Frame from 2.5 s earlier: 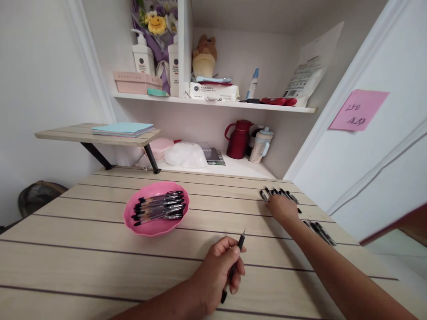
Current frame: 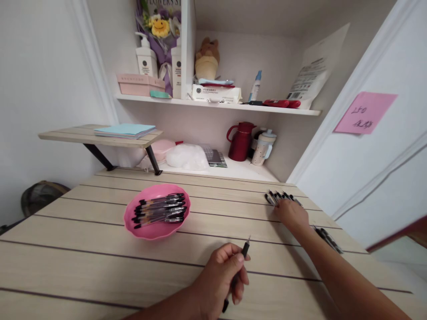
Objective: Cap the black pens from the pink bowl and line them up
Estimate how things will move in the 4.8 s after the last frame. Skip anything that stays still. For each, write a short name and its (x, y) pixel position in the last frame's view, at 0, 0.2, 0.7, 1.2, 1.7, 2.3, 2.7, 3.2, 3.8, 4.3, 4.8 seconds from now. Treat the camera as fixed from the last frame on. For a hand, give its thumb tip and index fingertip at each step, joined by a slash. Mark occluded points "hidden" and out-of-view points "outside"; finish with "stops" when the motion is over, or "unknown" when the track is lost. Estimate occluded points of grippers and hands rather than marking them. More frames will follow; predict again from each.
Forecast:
black pen: (238, 272) (237, 272) (238, 272) (237, 270) (238, 272) (238, 273) (238, 272) (237, 271) (248, 215) (271, 202) (271, 202)
left hand: (243, 254)/(247, 260) (244, 254)/(247, 260) (244, 255)/(247, 261) (244, 254)/(247, 260) (244, 254)/(247, 260) (244, 255)/(247, 260) (244, 255)/(247, 260) (243, 251)/(245, 256) (238, 219)/(235, 216) (244, 247)/(245, 241) (244, 248)/(246, 243)
right hand: (279, 207)/(279, 210) (285, 206)/(283, 207) (271, 202)/(275, 206) (280, 200)/(279, 202) (281, 209)/(275, 206) (277, 211)/(280, 216) (276, 208)/(277, 210) (278, 215)/(280, 221) (259, 232)/(257, 238) (277, 210)/(274, 213) (276, 212)/(275, 214)

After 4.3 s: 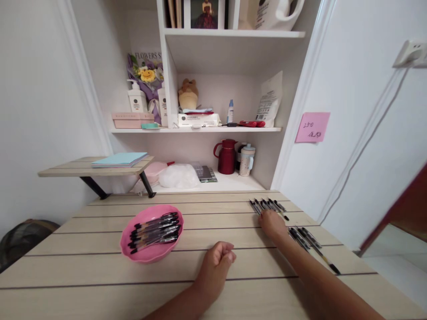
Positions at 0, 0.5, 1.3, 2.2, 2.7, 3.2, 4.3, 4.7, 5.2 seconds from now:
black pen: hidden hidden hidden hidden (226, 259) (231, 265) (233, 267) (233, 273) (234, 275)
clear pen cap with black clip: hidden hidden hidden hidden (232, 234) (234, 246) (236, 250) stops
left hand: (233, 256)/(234, 251) (233, 256)/(235, 252) (159, 239)/(162, 236) (157, 238)/(157, 236) (235, 258)/(230, 249) (240, 264)/(239, 242) (243, 266)/(239, 244) (242, 263)/(242, 254) (244, 268)/(245, 254)
right hand: (263, 218)/(262, 221) (262, 220)/(262, 222) (227, 274)/(227, 282) (226, 278)/(225, 285) (239, 223)/(229, 226) (234, 230)/(233, 239) (235, 231)/(230, 246) (237, 231)/(230, 243) (240, 230)/(234, 241)

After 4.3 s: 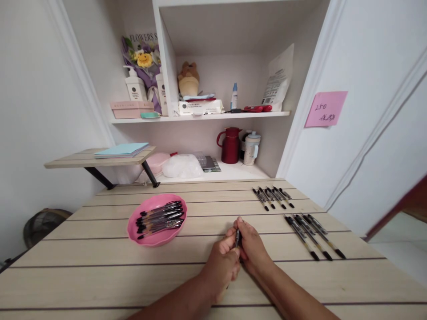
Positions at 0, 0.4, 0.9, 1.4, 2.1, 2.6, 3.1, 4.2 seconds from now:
clear pen cap with black clip: (238, 236) (230, 240) (225, 238) (243, 227) (236, 216) (241, 195) hidden (242, 196)
left hand: (245, 250)/(241, 229) (244, 247)/(245, 239) (246, 252)/(248, 239) (242, 250)/(245, 241) stops
right hand: (238, 217)/(233, 231) (239, 218)/(233, 229) (243, 217)/(237, 226) (257, 208)/(247, 214) (255, 220)/(255, 220) (260, 199)/(258, 199) (252, 197)/(247, 198) (261, 201)/(265, 203)

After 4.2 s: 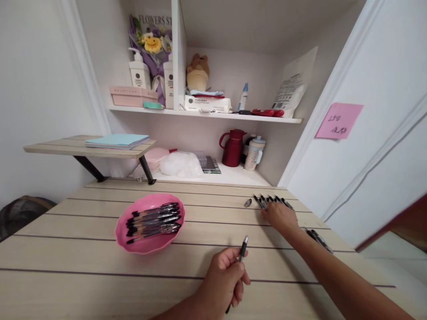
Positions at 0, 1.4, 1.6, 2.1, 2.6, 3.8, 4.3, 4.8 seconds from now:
left hand: (244, 265)/(247, 257) (237, 249)/(241, 253) (242, 254)/(240, 257) (244, 258)/(235, 257) (241, 252)/(245, 256) (242, 253)/(244, 242) (242, 254)/(246, 244) (242, 253)/(247, 245)
right hand: (263, 210)/(268, 213) (245, 218)/(240, 232) (239, 235)/(236, 247) (241, 237)/(239, 247) (243, 237)/(239, 244) (263, 224)/(261, 222) (260, 214)/(260, 217) (257, 212)/(263, 217)

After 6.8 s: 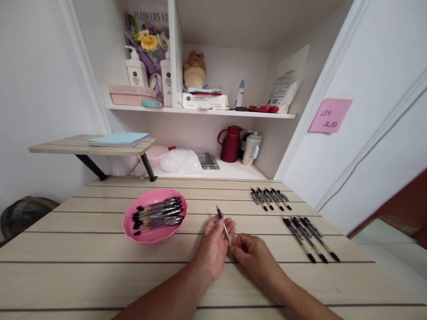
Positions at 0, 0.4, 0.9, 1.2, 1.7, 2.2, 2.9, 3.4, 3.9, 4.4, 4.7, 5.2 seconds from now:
black pen: (225, 228) (251, 202) stops
clear pen cap with black clip: hidden hidden hidden hidden hidden hidden (238, 251) (244, 238) (249, 221) (256, 195) (244, 195) (245, 197)
left hand: (221, 221)/(222, 218) (222, 222)/(226, 219) (225, 223)/(229, 221) (226, 224)/(229, 221) (197, 212)/(201, 208) (163, 223)/(161, 217) (240, 256)/(231, 253) (240, 254)/(241, 240) (236, 251)/(237, 239) stops
right hand: (235, 245)/(239, 253) (257, 209)/(258, 214) (257, 207)/(259, 211) (254, 211)/(256, 215) (234, 260)/(232, 267) (233, 260)/(230, 263) (233, 221)/(226, 225) (243, 216)/(235, 219) (240, 217)/(239, 214) (254, 200)/(253, 197) (248, 197)/(246, 194) (258, 191)/(256, 192)

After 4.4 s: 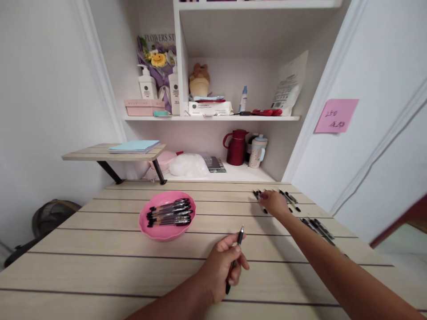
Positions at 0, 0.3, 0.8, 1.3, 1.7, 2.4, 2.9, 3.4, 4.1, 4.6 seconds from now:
clear pen cap with black clip: (262, 196) (251, 196) stops
right hand: (260, 201)/(259, 199) (255, 198)/(253, 196) (265, 193)/(263, 194) (268, 207)/(269, 209) (268, 207)/(269, 208) (236, 223)/(239, 234) (239, 224)/(237, 233) (243, 222)/(236, 228) (242, 223)/(235, 226) (250, 216)/(249, 214)

